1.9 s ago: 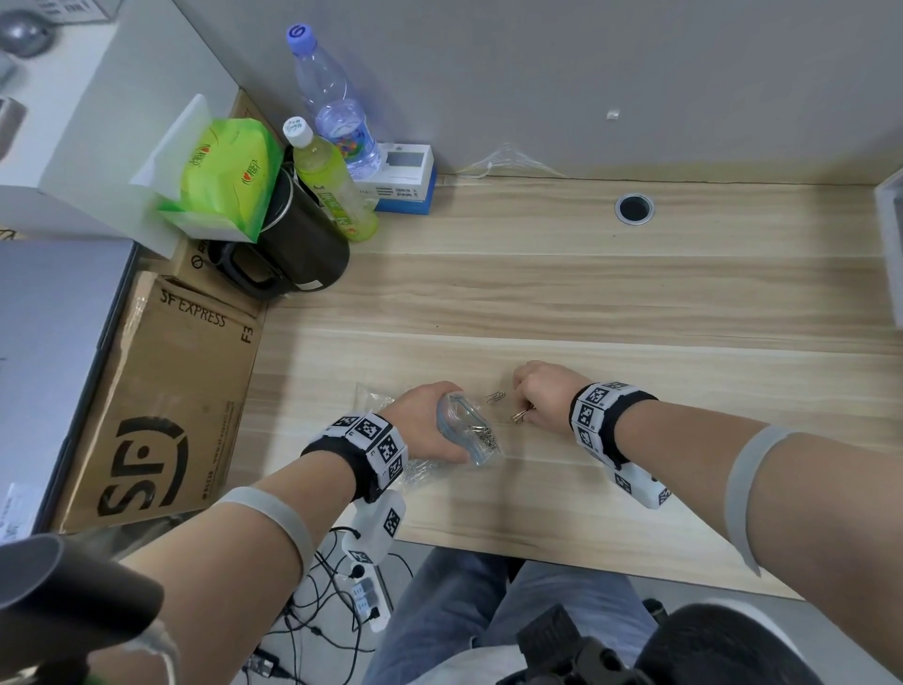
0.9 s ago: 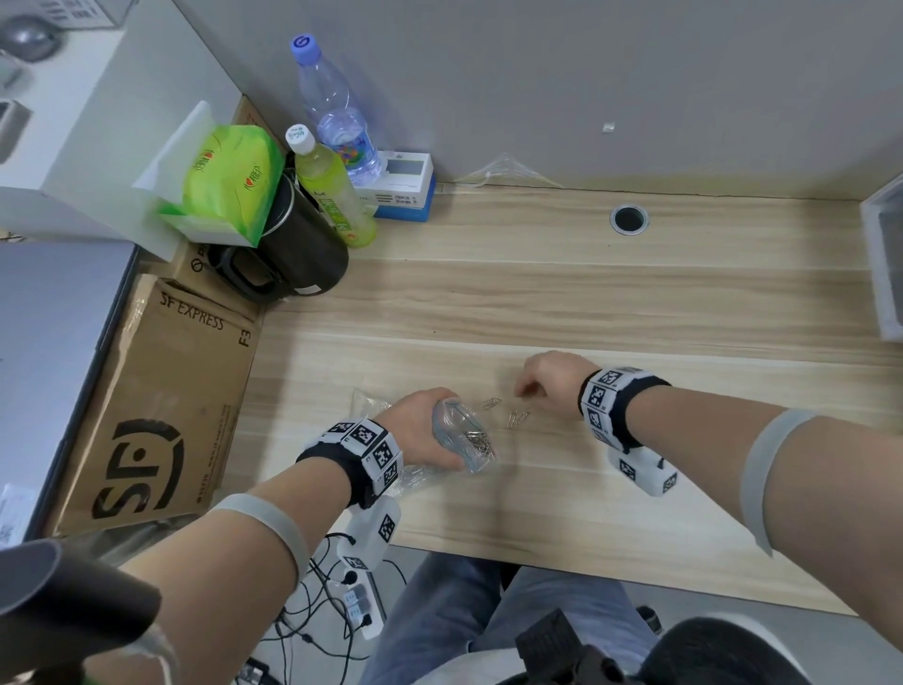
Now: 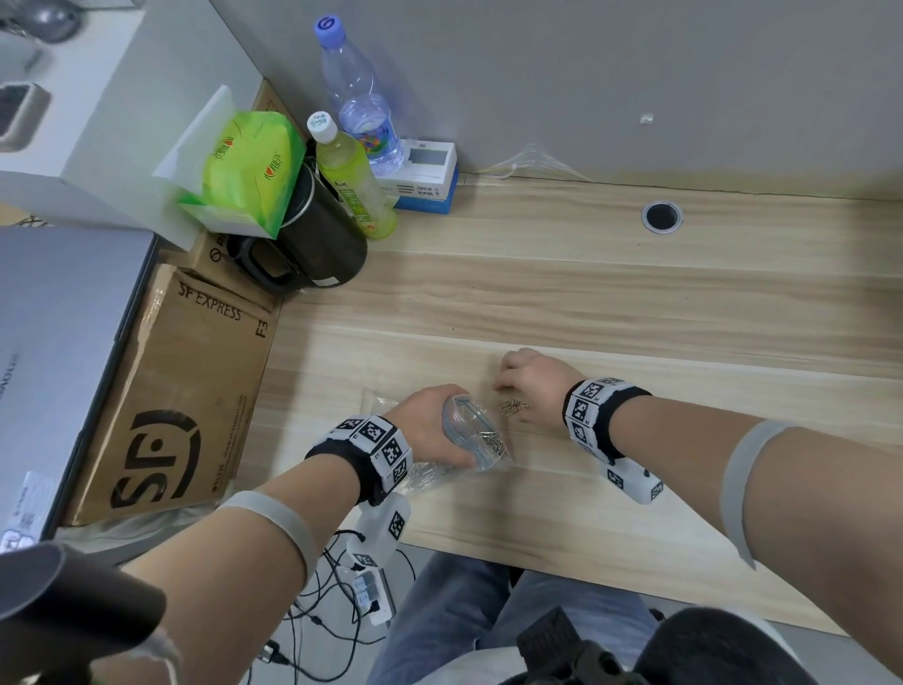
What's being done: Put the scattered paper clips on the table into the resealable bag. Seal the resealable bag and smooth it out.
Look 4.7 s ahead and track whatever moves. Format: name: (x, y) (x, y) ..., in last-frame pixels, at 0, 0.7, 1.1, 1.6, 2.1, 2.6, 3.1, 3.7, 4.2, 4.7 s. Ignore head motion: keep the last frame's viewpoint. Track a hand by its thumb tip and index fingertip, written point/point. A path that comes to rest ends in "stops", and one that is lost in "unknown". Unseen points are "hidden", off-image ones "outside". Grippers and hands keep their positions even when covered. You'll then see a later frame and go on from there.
clear resealable plastic bag: (457, 438) (458, 434) (460, 435) (458, 433) (477, 409) (519, 383) (600, 341) (595, 347) (586, 350) (582, 359)
left hand: (474, 458)/(470, 396) (474, 452)/(475, 398) (475, 452)/(475, 399) (482, 457)/(481, 409) (490, 431)/(485, 350) (543, 396)/(518, 319) (544, 317)/(542, 297) (552, 306)/(551, 304) (535, 313)/(536, 312) (535, 317)/(536, 318)
right hand: (520, 417)/(500, 393) (519, 410)/(498, 415) (523, 406)/(502, 413) (482, 419)/(469, 385) (532, 423)/(527, 396) (565, 398)/(572, 397) (680, 308)/(685, 305) (585, 305)/(583, 299) (563, 305)/(562, 306) (545, 314)/(546, 313)

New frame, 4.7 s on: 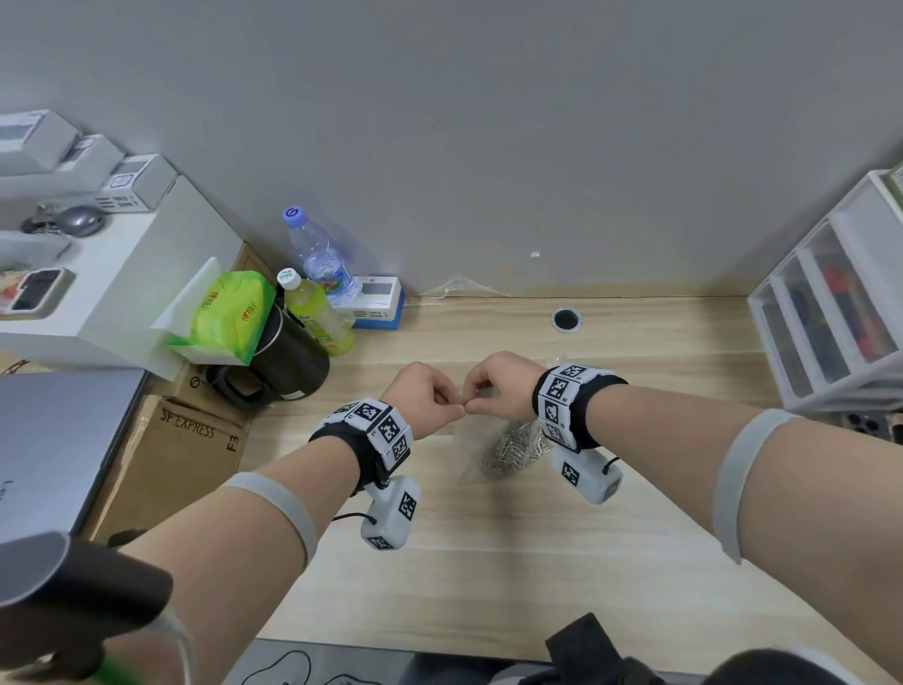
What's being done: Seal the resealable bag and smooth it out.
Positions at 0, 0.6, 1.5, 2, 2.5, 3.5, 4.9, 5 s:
clear resealable plastic bag: (501, 442) (496, 438) (492, 431) (496, 422) (484, 406) (509, 410) (515, 365) (516, 362)
left hand: (460, 411)/(461, 412) (455, 408)/(455, 410) (432, 403)/(429, 404) (447, 400)/(441, 390) (461, 408)/(456, 420) (482, 401)/(461, 384) (512, 372)/(502, 365) (511, 369)/(501, 361)
right hand: (467, 409)/(469, 407) (489, 395)/(490, 395) (521, 383)/(526, 385) (526, 375)/(525, 357) (513, 405)/(523, 413) (535, 400)/(543, 367) (525, 372)/(516, 345) (524, 371)/(515, 345)

